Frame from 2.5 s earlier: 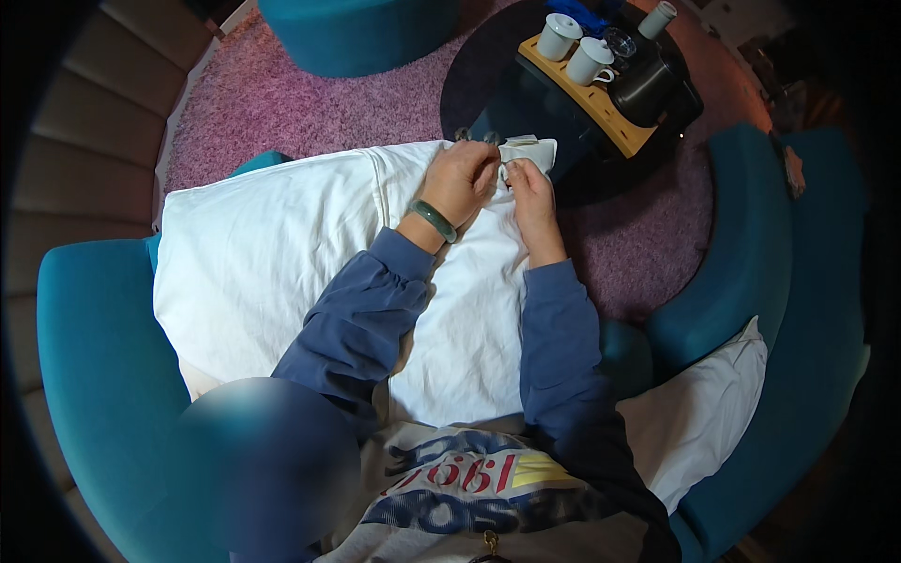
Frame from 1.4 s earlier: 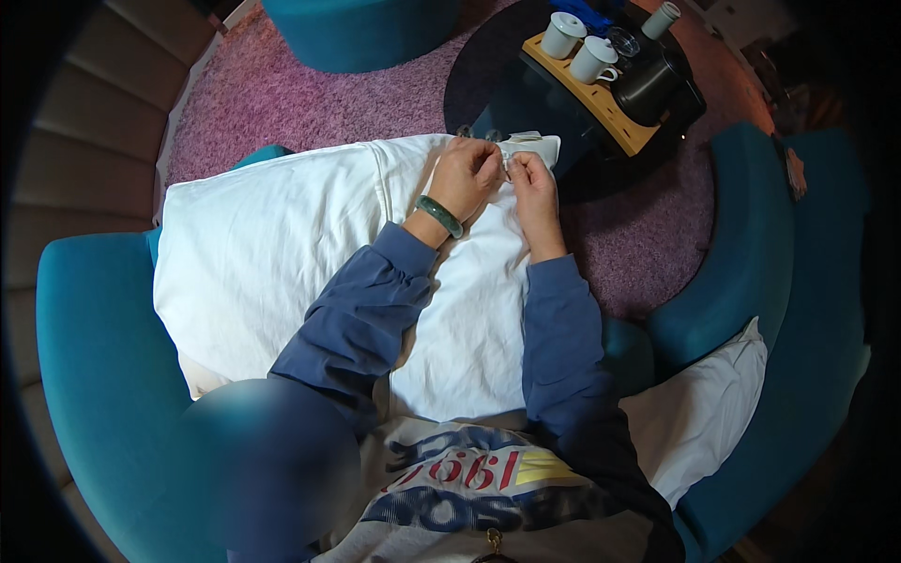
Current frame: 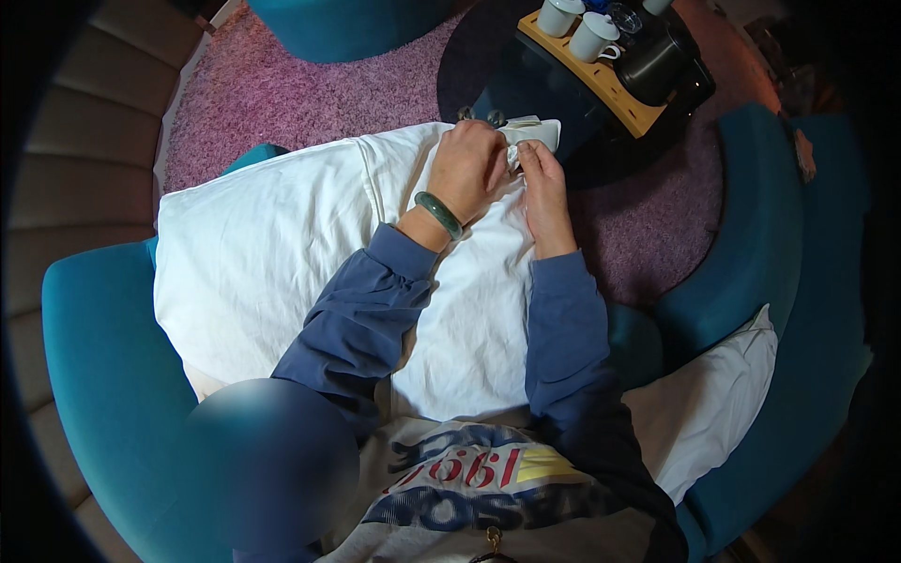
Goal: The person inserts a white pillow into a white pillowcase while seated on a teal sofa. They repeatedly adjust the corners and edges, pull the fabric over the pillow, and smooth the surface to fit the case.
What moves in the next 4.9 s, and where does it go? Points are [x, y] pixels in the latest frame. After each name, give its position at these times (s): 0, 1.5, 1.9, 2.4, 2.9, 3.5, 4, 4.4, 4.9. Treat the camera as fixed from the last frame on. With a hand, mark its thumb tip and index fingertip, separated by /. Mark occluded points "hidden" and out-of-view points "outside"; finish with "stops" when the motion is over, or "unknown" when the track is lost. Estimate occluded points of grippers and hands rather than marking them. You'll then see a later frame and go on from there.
white pillowcase: [359, 265] [359, 261] [368, 265] [366, 266] [357, 268] [357, 263] [363, 264] [381, 258] [423, 255]
left hand: [502, 152]/[500, 144] [516, 152]/[512, 146] [510, 156]/[509, 146] [495, 144]/[497, 134] [519, 155]/[509, 148] [520, 154]/[518, 153] [522, 149]/[515, 146] [535, 107]/[533, 97] [522, 138]/[508, 134]
right hand: [519, 145]/[507, 145] [524, 149]/[526, 144] [542, 132]/[542, 124] [545, 138]/[546, 126] [515, 161]/[522, 150] [534, 154]/[525, 151] [528, 156]/[526, 151] [566, 121]/[561, 116] [516, 181]/[527, 165]

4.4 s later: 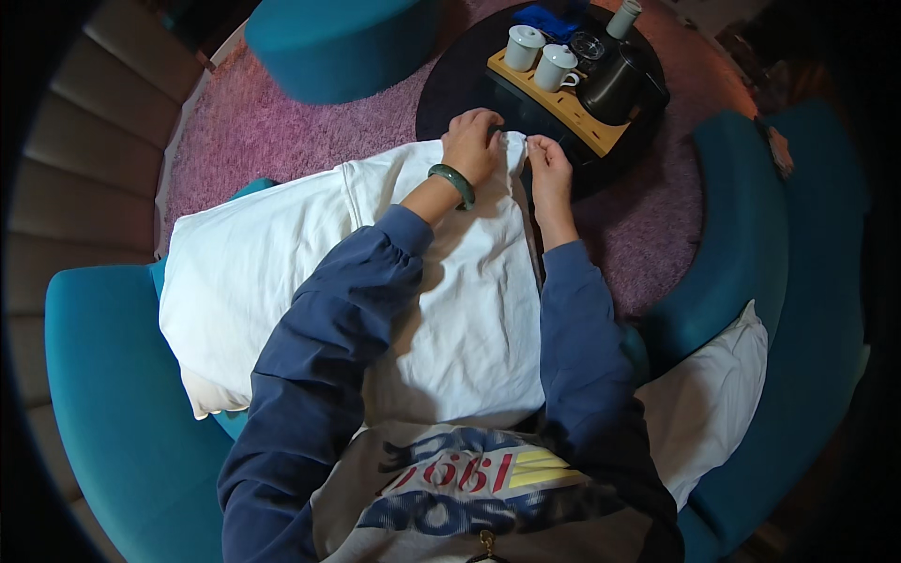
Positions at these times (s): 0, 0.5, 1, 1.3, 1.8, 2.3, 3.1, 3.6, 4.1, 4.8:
white pillowcase: [366, 274] [406, 276] [401, 272] [398, 273] [397, 275] [392, 267] [371, 274] [360, 289] [358, 296] [400, 279]
left hand: [500, 134]/[499, 125] [496, 167]/[484, 165] [498, 142]/[501, 141] [500, 134]/[502, 138] [496, 148]/[498, 150] [495, 96]/[495, 100] [501, 136]/[502, 148] [394, 182]/[398, 175] [367, 147]/[374, 141] [480, 395]/[510, 379]
right hand: [528, 143]/[524, 140] [487, 202]/[497, 187] [496, 215]/[507, 200] [497, 216]/[508, 200] [499, 215]/[509, 200] [509, 216]/[512, 223] [515, 168]/[515, 161] [520, 193]/[519, 181] [531, 197]/[529, 184] [539, 385]/[537, 383]

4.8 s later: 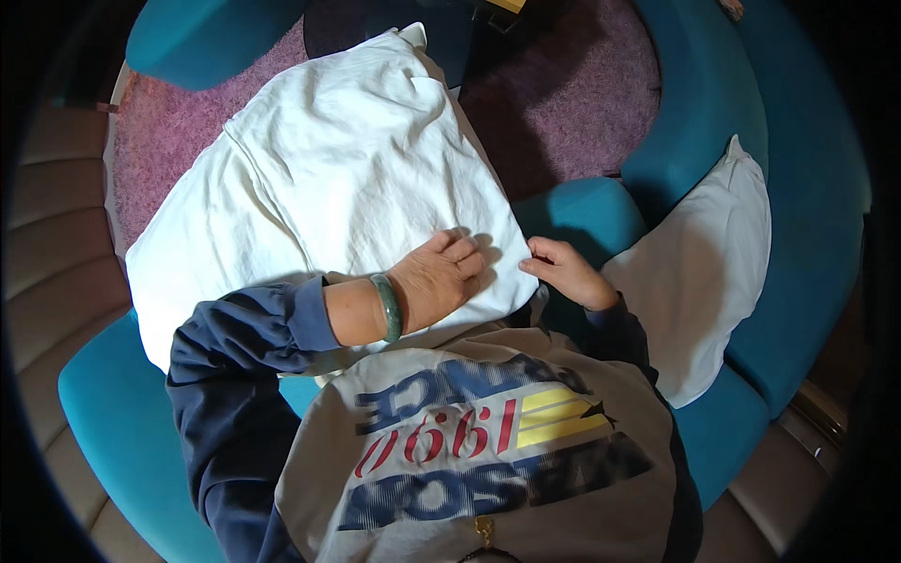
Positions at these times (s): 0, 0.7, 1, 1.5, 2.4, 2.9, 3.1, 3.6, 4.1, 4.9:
white pillowcase: [331, 204] [243, 250] [240, 250] [242, 246] [226, 247] [235, 248] [234, 248] [215, 262] [265, 227] [241, 208]
left hand: [459, 293]/[484, 265] [330, 221]/[316, 212] [334, 211]/[317, 204] [310, 212]/[302, 210] [318, 214]/[302, 215] [322, 210]/[318, 206] [315, 214]/[324, 208] [349, 211]/[339, 169] [269, 296]/[243, 264] [152, 315]/[147, 303]
right hand: [521, 262]/[519, 260] [329, 168]/[310, 168] [318, 190]/[301, 181] [335, 198]/[332, 193] [322, 185]/[317, 171] [325, 185]/[320, 165] [330, 183]/[324, 164] [410, 139]/[398, 110] [670, 106]/[666, 78] unknown

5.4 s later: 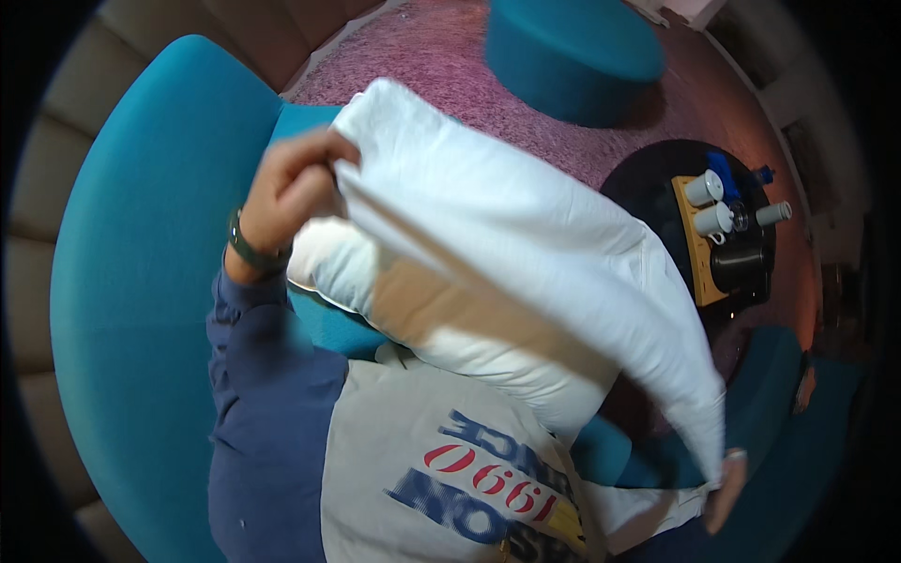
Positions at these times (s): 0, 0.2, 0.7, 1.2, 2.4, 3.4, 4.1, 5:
white pillowcase: [542, 246] [523, 302] [472, 293] [481, 308] [473, 293] [496, 289] [433, 255] [478, 266]
left hand: [327, 176]/[357, 169] [369, 282]/[383, 277] [409, 173]/[405, 168] [453, 222]/[456, 198] [378, 294]/[382, 295] [378, 318]/[388, 318] [244, 285]/[250, 278] [321, 233]/[293, 222]
right hand: [736, 470]/[736, 460] [653, 474]/[648, 475] [594, 247]/[590, 230] [468, 210]/[468, 195] [572, 117]/[563, 116] [569, 180]/[569, 180] [451, 35]/[445, 29] [650, 262]/[650, 259]

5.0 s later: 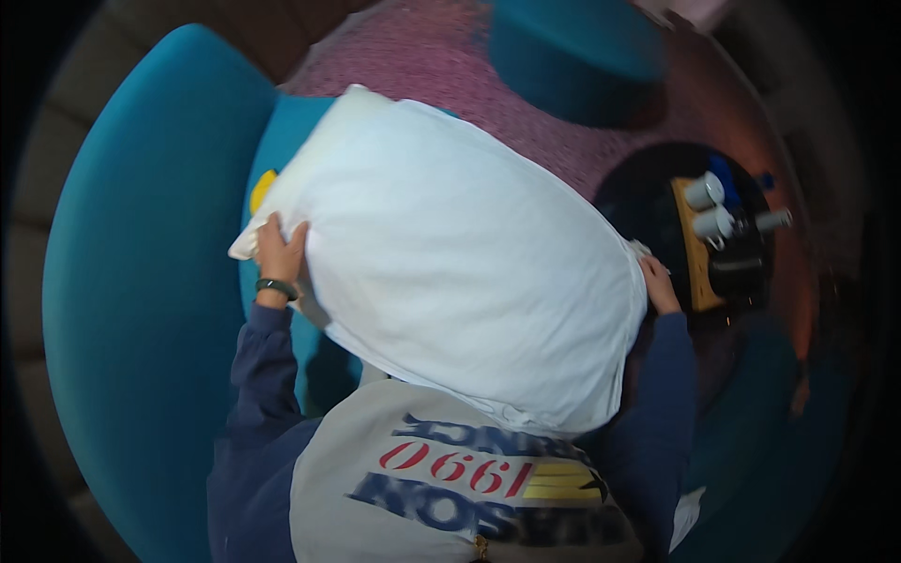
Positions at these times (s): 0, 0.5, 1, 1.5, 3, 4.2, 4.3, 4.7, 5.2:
white pillowcase: [465, 260] [452, 265] [433, 240] [417, 253] [413, 237] [470, 204] [495, 164] [646, 66] [524, 275]
left hand: [304, 225]/[277, 214] [291, 218]/[288, 223] [184, 152]/[180, 157] [441, 301]/[423, 282] [448, 196]/[450, 193] [288, 172]/[296, 149] [313, 88]/[325, 65] outside [368, 274]/[378, 265]
right hand: [642, 260]/[642, 257] [650, 246]/[650, 252] [615, 165]/[612, 171] [554, 204]/[549, 180] [489, 189]/[477, 174] [654, 110]/[644, 91] [696, 100]/[685, 80] [832, 183]/[826, 148] [597, 398]/[598, 374]

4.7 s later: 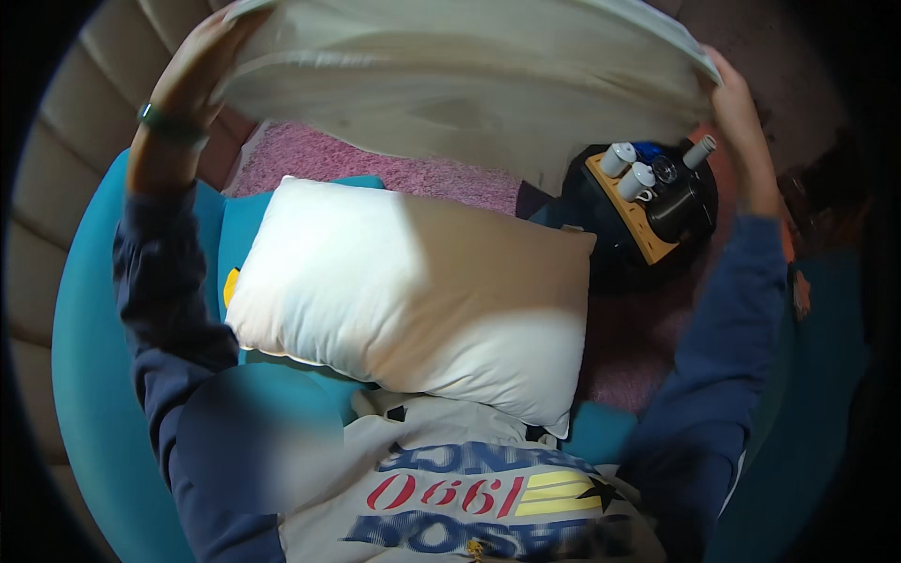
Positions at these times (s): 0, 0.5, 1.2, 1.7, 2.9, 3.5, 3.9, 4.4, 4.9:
white pillowcase: [472, 77] [466, 287] [484, 280] [489, 278] [477, 282] [480, 283] [478, 281] [471, 286] [469, 279]
left hand: [265, 42]/[292, 8] [336, 322]/[342, 312] [352, 281]/[365, 255] [372, 288]/[381, 261] [383, 272]/[380, 255] [394, 273]/[393, 253] [382, 292]/[392, 266] [407, 263]/[420, 231] [360, 273]/[358, 249]
right hand: [708, 78]/[688, 52] [578, 376]/[570, 354] [591, 320]/[596, 308] [593, 312]/[597, 289] [554, 337]/[554, 312] [542, 352]/[542, 321] [567, 305]/[583, 276] [533, 345]/[540, 316] [530, 335]/[535, 310]

